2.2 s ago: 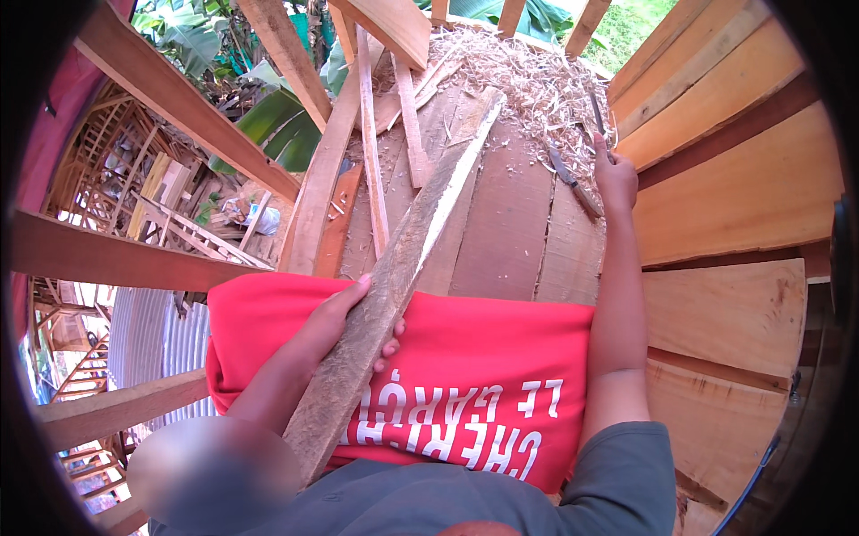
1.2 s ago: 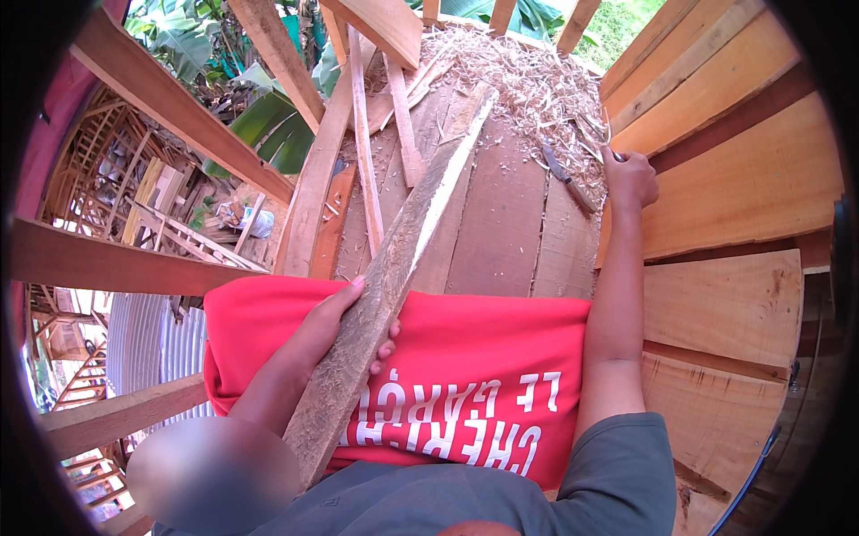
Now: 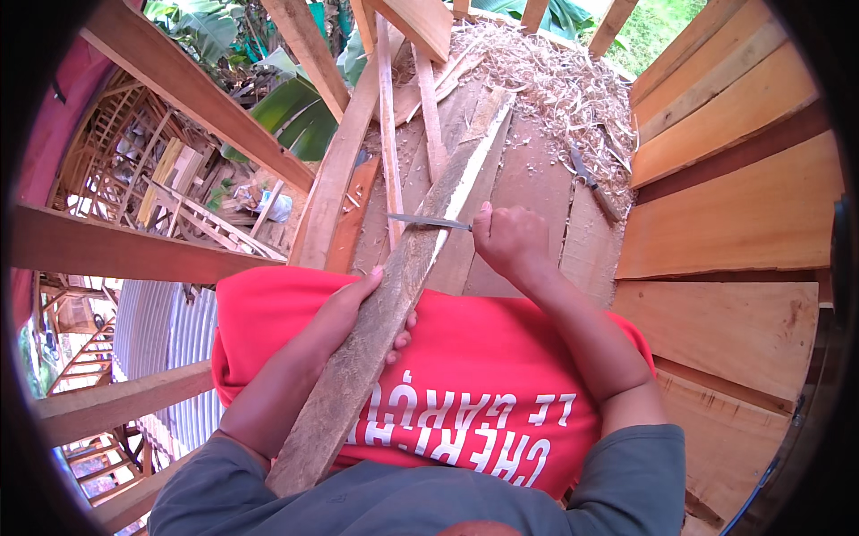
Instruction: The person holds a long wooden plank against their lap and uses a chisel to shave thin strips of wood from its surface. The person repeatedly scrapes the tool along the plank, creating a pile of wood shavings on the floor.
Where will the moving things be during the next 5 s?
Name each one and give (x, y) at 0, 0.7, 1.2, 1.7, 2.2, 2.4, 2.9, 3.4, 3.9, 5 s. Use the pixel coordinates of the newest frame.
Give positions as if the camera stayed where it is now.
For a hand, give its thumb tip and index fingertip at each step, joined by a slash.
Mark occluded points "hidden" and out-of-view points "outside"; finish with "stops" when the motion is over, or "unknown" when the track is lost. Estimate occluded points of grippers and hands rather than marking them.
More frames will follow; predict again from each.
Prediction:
long rough wooden plank: (408, 272) (408, 272) (412, 269) (415, 265) (412, 267) (411, 266) (406, 266) (406, 263) (396, 250) (402, 262)
dark-handled carving knife: (446, 224) (440, 216) (448, 208) (457, 198) (472, 175) (435, 214) (459, 192) (470, 172) (469, 169) (424, 204)
left hand: (378, 270)/(411, 298) (376, 273)/(410, 298) (380, 277)/(418, 301) (376, 267)/(415, 295) (375, 279)/(414, 305) (377, 279)/(415, 303) (372, 279)/(410, 303) (373, 273)/(414, 297) (356, 264)/(400, 286) (366, 273)/(403, 301)
right hand: (482, 206)/(494, 234) (469, 209)/(483, 236) (484, 192)/(495, 220) (494, 175)/(502, 204) (506, 169)/(511, 197) (493, 184)/(503, 211) (495, 183)/(501, 210) (499, 174)/(501, 198) (503, 163)/(505, 192) (475, 182)/(481, 211)

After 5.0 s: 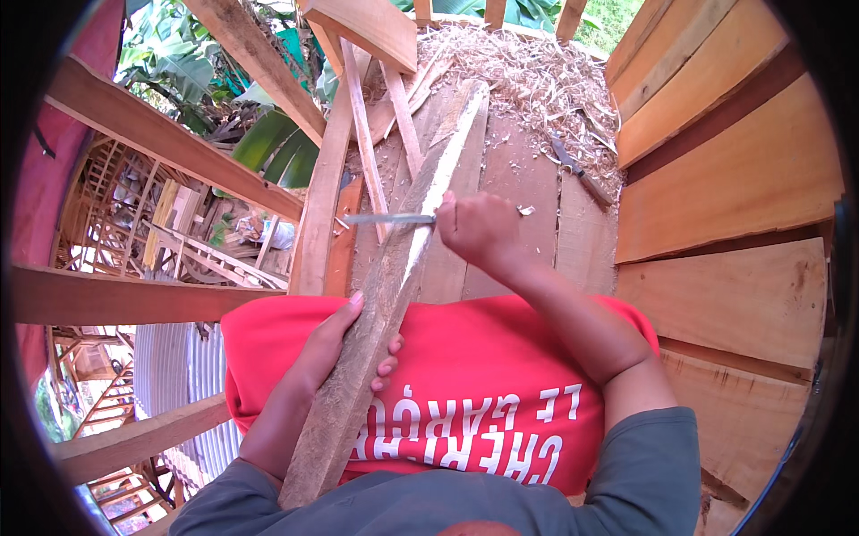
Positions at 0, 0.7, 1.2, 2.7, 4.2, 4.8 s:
long rough wooden plank: (392, 279) (380, 275) (388, 278) (390, 279) (412, 286) (403, 283)
dark-handled carving knife: (409, 218) (409, 217) (417, 205) (416, 206) (485, 145) (463, 182)
left hand: (359, 294)/(398, 316) (351, 287)/(392, 306) (358, 289)/(399, 310) (355, 290)/(397, 311) (373, 308)/(417, 324) (363, 310)/(410, 325)
right hand: (456, 190)/(467, 217) (453, 198)/(466, 223) (456, 193)/(469, 218) (452, 190)/(467, 214) (507, 151)/(506, 173) (491, 164)/(494, 185)

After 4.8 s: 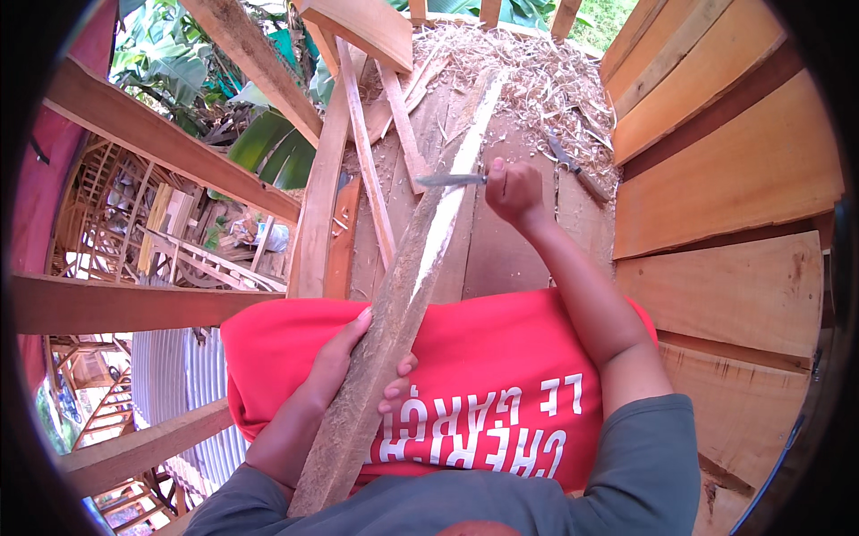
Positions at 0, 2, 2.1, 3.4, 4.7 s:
dark-handled carving knife: (463, 180) (498, 121) (498, 122) (662, 85) (570, 226)
right hand: (491, 162)/(493, 183) (507, 129)/(524, 164) (507, 130)/(524, 165) (648, 91)/(631, 131) (587, 218)/(582, 208)

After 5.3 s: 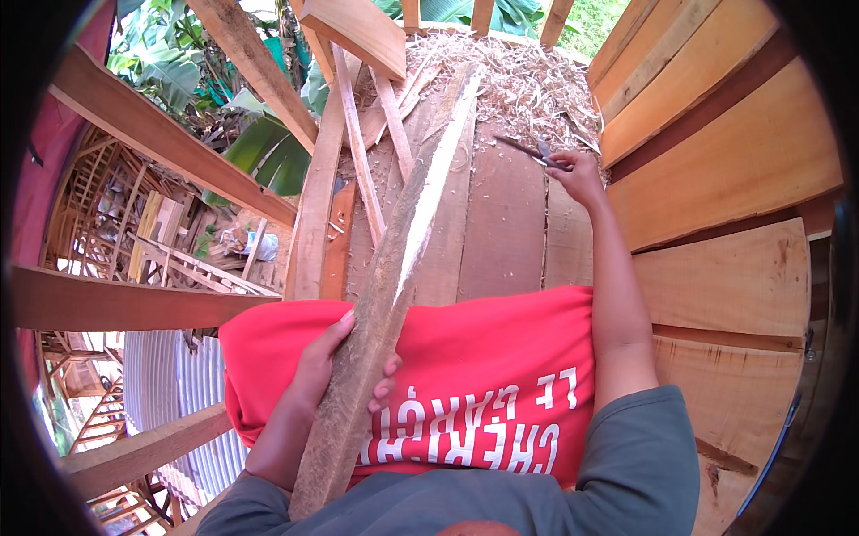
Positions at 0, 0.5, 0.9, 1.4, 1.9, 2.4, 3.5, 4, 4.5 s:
long rough wooden plank: (391, 277) (384, 274) (376, 272) (370, 270) (371, 266) hidden (369, 266) (361, 266) (350, 273)
dark-handled carving knife: (534, 154) (498, 179) (489, 168) (475, 173) (467, 176) (464, 221) (449, 213) (473, 154) (450, 180)
left hand: (347, 313)/(395, 326) (342, 309)/(391, 320) (336, 308)/(385, 320) (330, 306)/(379, 316) (329, 306)/(377, 314) unknown
right hand: (546, 180)/(546, 167) (515, 196)/(515, 186) (509, 186)/(508, 171) (505, 180)/(500, 170) (497, 180)/(492, 171) (493, 205)/(488, 201) (476, 200)/(474, 195) (485, 181)/(484, 173) (477, 183)/(476, 174)

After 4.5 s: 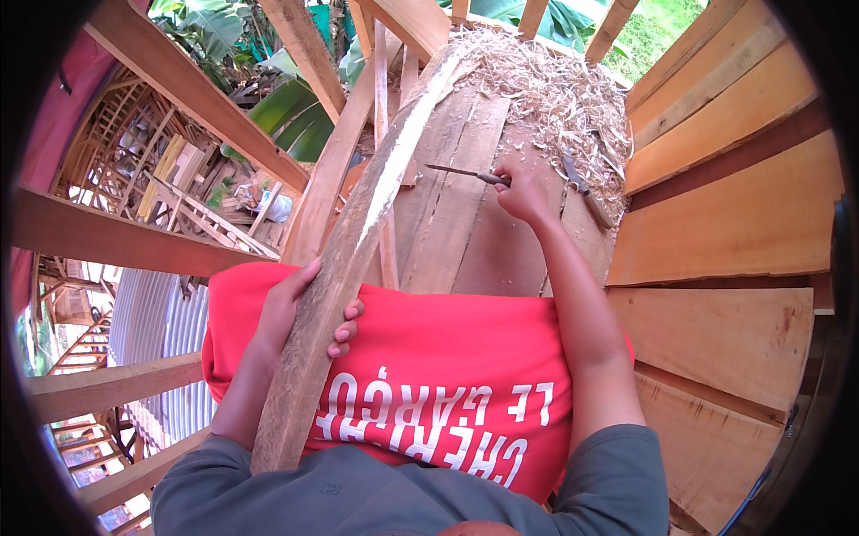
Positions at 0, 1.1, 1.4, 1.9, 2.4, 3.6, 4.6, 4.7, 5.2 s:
long rough wooden plank: (352, 244) (357, 243) (361, 240) (372, 262) (378, 278) (397, 272) stops
dark-handled carving knife: (472, 174) (443, 165) (443, 165) (479, 189) (502, 159) (445, 205) (441, 207) (456, 188) (458, 182)
left hand: (315, 257)/(356, 275) (319, 267)/(364, 285) (320, 266)/(365, 287) (337, 269)/(377, 293) (368, 282)/(387, 302) (369, 288)/(392, 307) (368, 287)/(392, 311) (367, 284)/(391, 307) (363, 282)/(387, 307)
right hand: (499, 182)/(499, 173) (436, 202)/(440, 203) (550, 72)/(562, 67) (485, 211)/(497, 206) (518, 184)/(519, 188) (471, 201)/(483, 227) (476, 192)/(485, 218) (475, 191)/(484, 217) (476, 185)/(483, 211)

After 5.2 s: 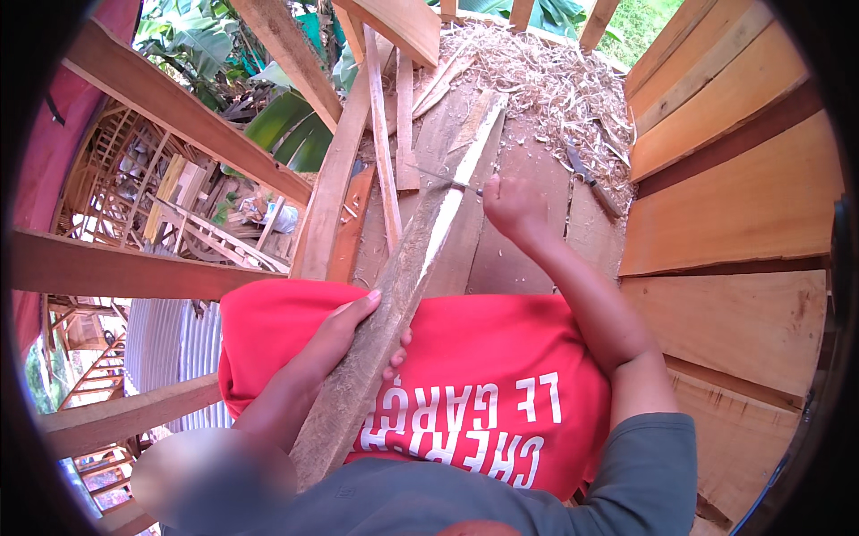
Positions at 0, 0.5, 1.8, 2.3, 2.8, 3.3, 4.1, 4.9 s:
long rough wooden plank: (404, 281) (407, 279) (400, 282) (406, 283) (388, 267) (392, 279) (418, 285) (420, 281)
dark-handled carving knife: (459, 185) (471, 178) (452, 183) (445, 180) (431, 186) (435, 165) (491, 132) (477, 140)
left hand: (373, 295)/(400, 317) (375, 297)/(402, 317) (368, 308)/(405, 324) (370, 313)/(412, 328) (345, 298)/(392, 305) (354, 301)/(400, 310) (371, 313)/(415, 326) (373, 317)/(420, 330)
right hand: (478, 187)/(487, 211) (484, 184)/(493, 207) (488, 176)/(496, 200) (505, 169)/(505, 196) (488, 169)/(489, 199) (487, 167)/(492, 195) (521, 145)/(521, 170) (524, 159)/(523, 173)

